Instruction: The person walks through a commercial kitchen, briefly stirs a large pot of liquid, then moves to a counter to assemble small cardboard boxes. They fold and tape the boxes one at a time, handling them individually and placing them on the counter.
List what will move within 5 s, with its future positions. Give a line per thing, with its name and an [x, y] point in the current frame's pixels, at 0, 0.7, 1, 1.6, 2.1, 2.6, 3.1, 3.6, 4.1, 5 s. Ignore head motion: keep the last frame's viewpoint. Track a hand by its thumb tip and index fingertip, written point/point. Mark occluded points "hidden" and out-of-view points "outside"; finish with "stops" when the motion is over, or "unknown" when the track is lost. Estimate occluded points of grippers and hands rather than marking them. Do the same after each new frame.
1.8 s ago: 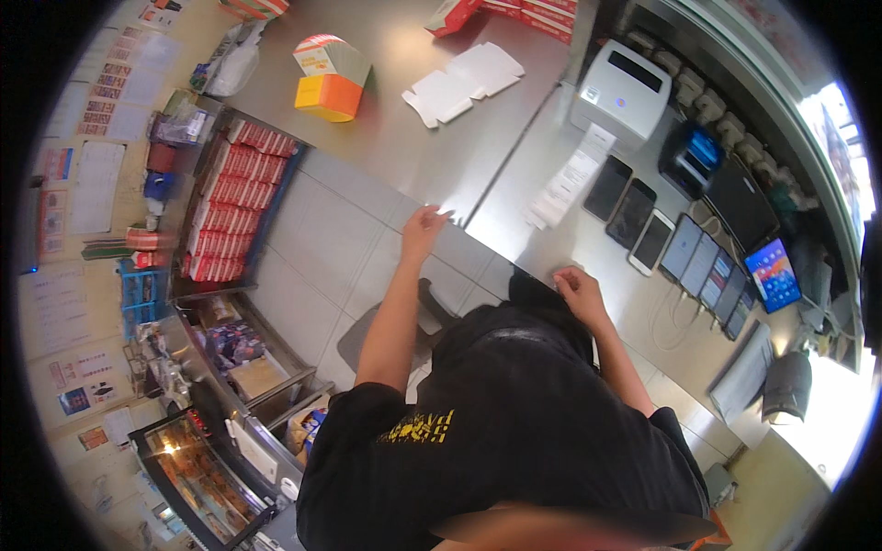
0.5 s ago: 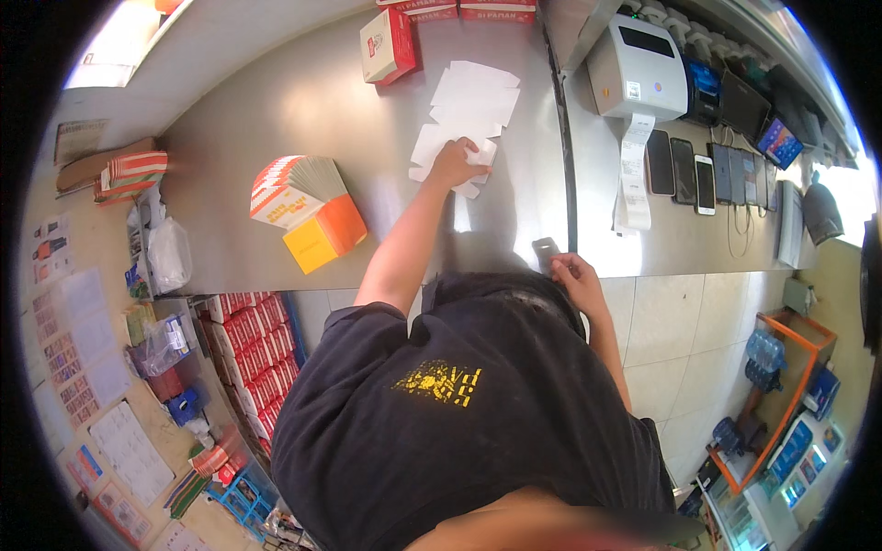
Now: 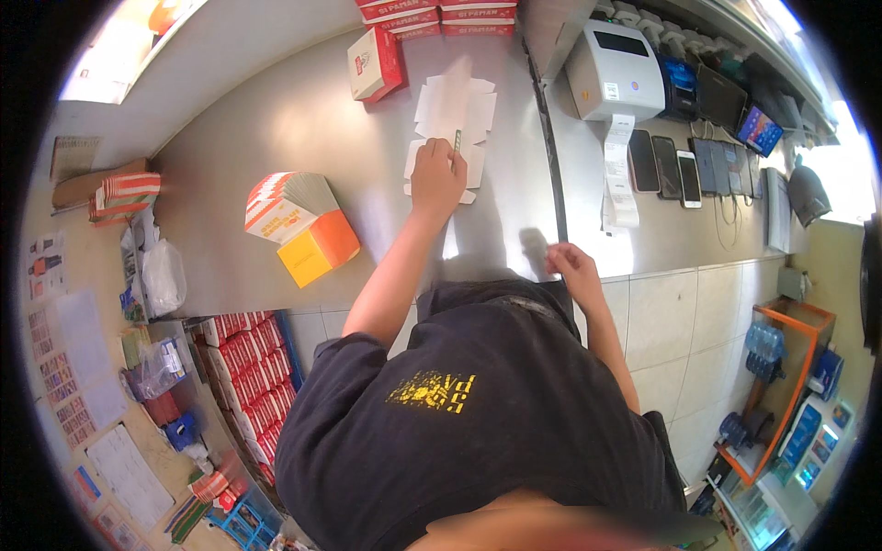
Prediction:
orange, yellow and green cardboard food box: [456, 117] [548, 181] [575, 229] [599, 243] [580, 233] [529, 209] [595, 216] [708, 213] [765, 209] [755, 181]
left hand: [463, 163]/[459, 158] [570, 170]/[555, 147] [564, 175]/[559, 168] [589, 235]/[585, 219] [566, 225]/[563, 212] [549, 209]/[550, 194] [516, 184]/[517, 170] [612, 205]/[616, 183] [707, 209]/[703, 187] [686, 218]/[659, 186]
right hand: [552, 251]/[549, 243] [564, 178]/[577, 155] [598, 192]/[598, 187] [609, 227]/[599, 226] [587, 225]/[581, 222] [559, 208]/[564, 206] [612, 202]/[627, 195] [656, 223]/[661, 210] [723, 218]/[722, 204] [710, 209]/[691, 199]

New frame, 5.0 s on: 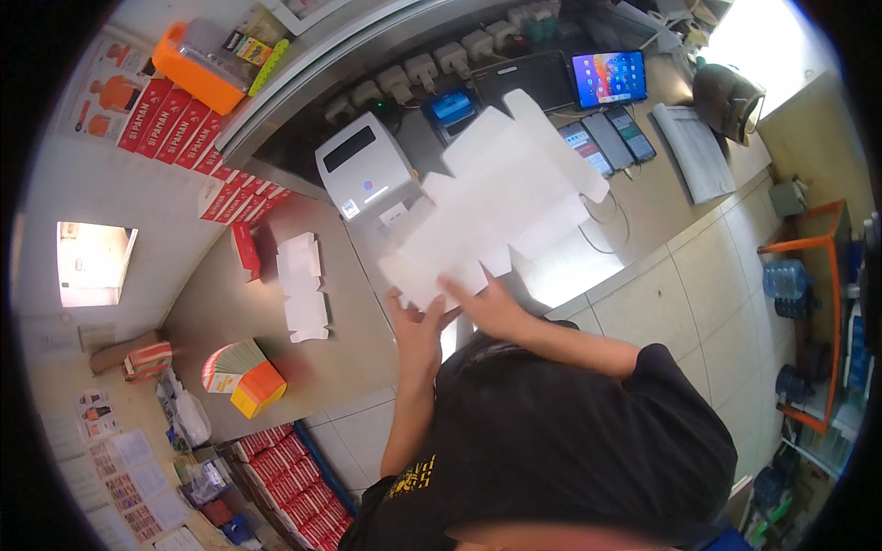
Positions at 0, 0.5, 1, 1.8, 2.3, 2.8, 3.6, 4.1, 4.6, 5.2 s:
orange, yellow and green cardboard food box: [493, 200] [400, 257] [407, 293] [431, 277] [440, 270] [429, 247] [346, 320] [312, 349] [286, 368] [260, 388]
left hand: [437, 297]/[403, 279] [427, 263]/[425, 259] [453, 277]/[458, 260] [462, 274]/[455, 261] [448, 282]/[438, 273] [392, 298]/[389, 282] [320, 349]/[318, 333] [292, 364]/[286, 351] [290, 377]/[283, 367] [236, 376]/[239, 373]
right hand: [447, 278]/[444, 269] [453, 292]/[448, 269] [468, 268]/[473, 274] [479, 262]/[482, 261] [462, 258]/[470, 261] [469, 251]/[497, 262] [341, 335]/[335, 327] [314, 359]/[308, 343] [266, 349]/[260, 332] [257, 370]/[251, 363]

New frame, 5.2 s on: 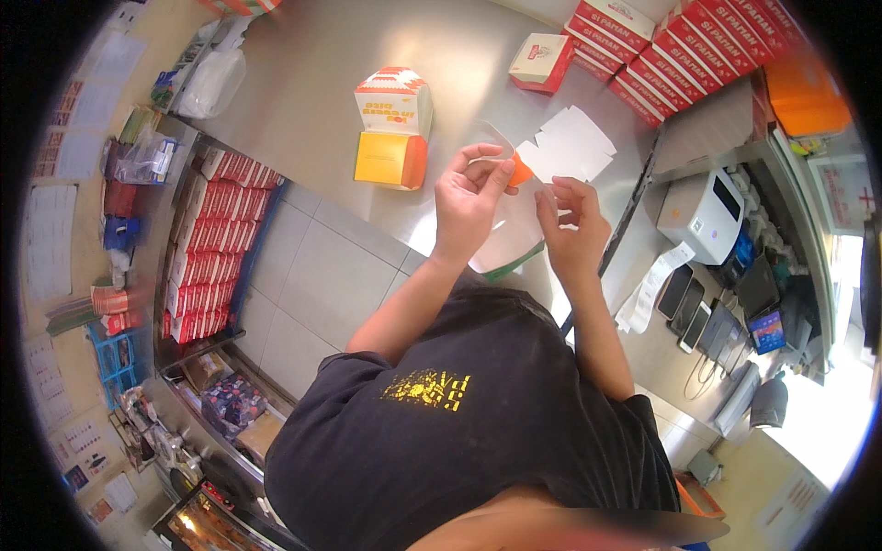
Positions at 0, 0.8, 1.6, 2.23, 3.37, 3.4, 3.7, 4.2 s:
orange, yellow and green cardboard food box: [513, 214] [507, 199] [471, 199] [408, 231] [502, 237] [506, 239] [514, 218] [522, 231]
left hand: [510, 165]/[507, 162] [528, 196]/[525, 187] [527, 188]/[530, 171] [502, 183]/[506, 173] [503, 194]/[500, 186] [505, 196]/[502, 188] [515, 188]/[512, 177] [527, 197]/[507, 187]
right hand: [539, 197]/[543, 183] [548, 197]/[543, 181] [555, 189]/[564, 192] [510, 172]/[523, 173] [522, 195]/[523, 194] [525, 196]/[526, 196] [529, 187]/[532, 183] [525, 199]/[519, 192]

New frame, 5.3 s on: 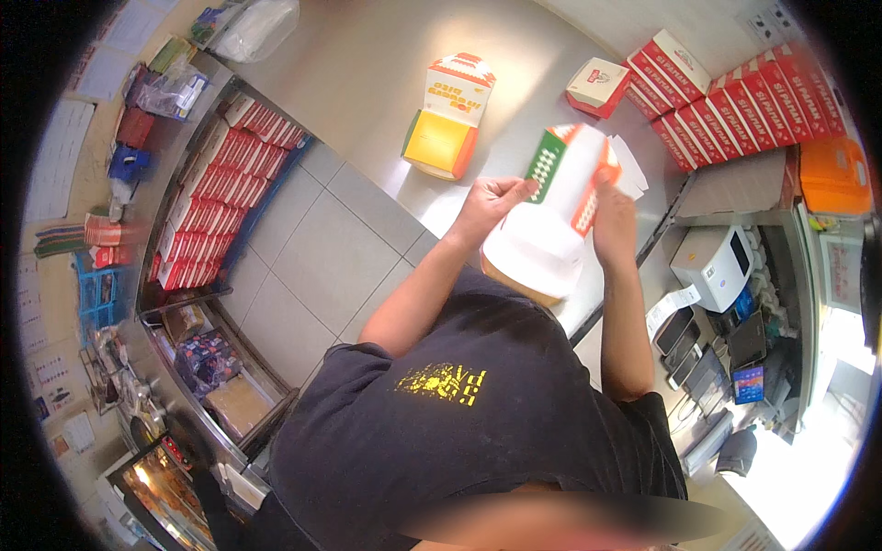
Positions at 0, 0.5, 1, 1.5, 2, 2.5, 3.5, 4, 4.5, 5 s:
orange, yellow and green cardboard food box: [554, 214] [492, 185] [442, 120] [456, 114] stops
orange, yellow and green cardboard food box: [623, 172] [623, 172] [623, 172] [623, 172] [607, 174] [601, 186] [658, 220] [643, 208] stops
left hand: [534, 185]/[541, 197] [502, 194]/[507, 182] [448, 134]/[406, 96] [459, 133]/[450, 104] [469, 153]/[464, 125] [535, 187]/[534, 184] [596, 179]/[594, 174] [595, 204]/[596, 194] stops
right hand: [592, 177]/[573, 193] [529, 223]/[539, 171] [450, 127]/[477, 120] [480, 127]/[506, 129] [554, 217]/[573, 191] [562, 230]/[592, 208] [608, 214]/[614, 182] [620, 213]/[621, 204] [613, 214]/[615, 207] [602, 212]/[607, 209]

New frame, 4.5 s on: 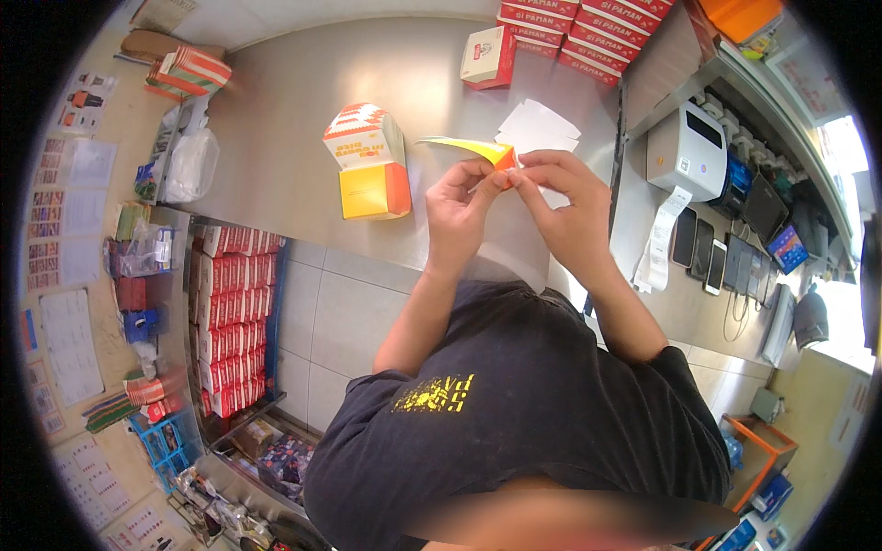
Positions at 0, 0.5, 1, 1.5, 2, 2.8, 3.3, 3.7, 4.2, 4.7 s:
orange, yellow and green cardboard food box: [489, 165] [484, 166] [482, 172] [526, 186] [529, 167] [523, 185] [555, 173] [575, 170] [347, 418] [304, 503]
left hand: [499, 176]/[498, 169] [510, 177]/[507, 166] [470, 155]/[445, 167] [500, 150]/[492, 133] [504, 156]/[496, 134] [524, 175]/[511, 161] [482, 178]/[476, 158] [516, 239]/[487, 218] [368, 377]/[364, 373] [299, 473]/[299, 467]
right hand: [518, 176]/[519, 168] [516, 177]/[523, 172] [556, 151]/[558, 144] [560, 137]/[558, 134] [523, 162]/[524, 157] [526, 183]/[524, 175] [509, 221]/[511, 225] [556, 221]/[554, 209] [390, 361]/[365, 359] [290, 458]/[291, 453]

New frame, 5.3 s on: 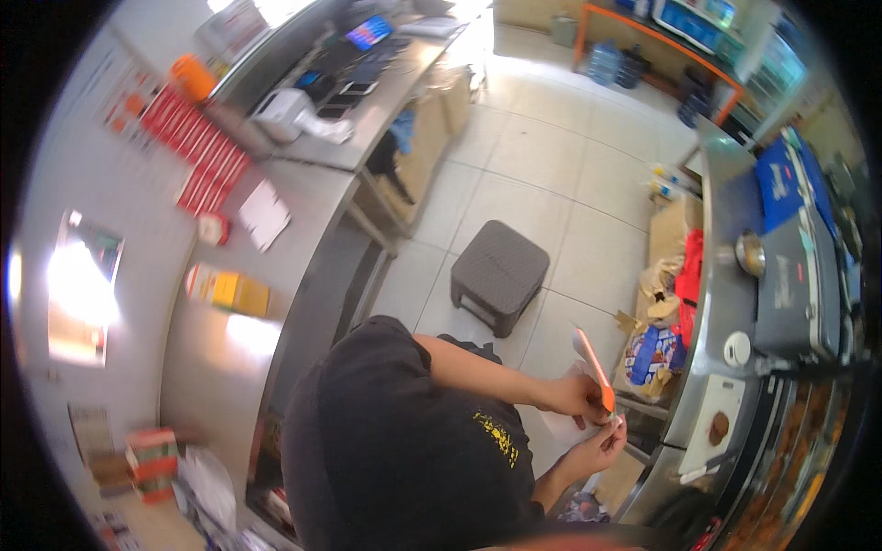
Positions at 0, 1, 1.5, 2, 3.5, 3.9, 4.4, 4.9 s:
orange, yellow and green cardboard food box: [586, 393] [675, 474] [689, 500] [683, 524] [701, 496] [702, 490] [696, 503] [684, 518]
left hand: [599, 423]/[602, 421] [652, 495]/[650, 493] [669, 520]/[668, 521] [665, 541]/[666, 538] [681, 518]/[683, 517] [682, 512]/[684, 511] [676, 524]/[677, 524] [660, 541]/[664, 539]
right hand: [615, 426]/[607, 424] [653, 516]/[650, 512] unknown

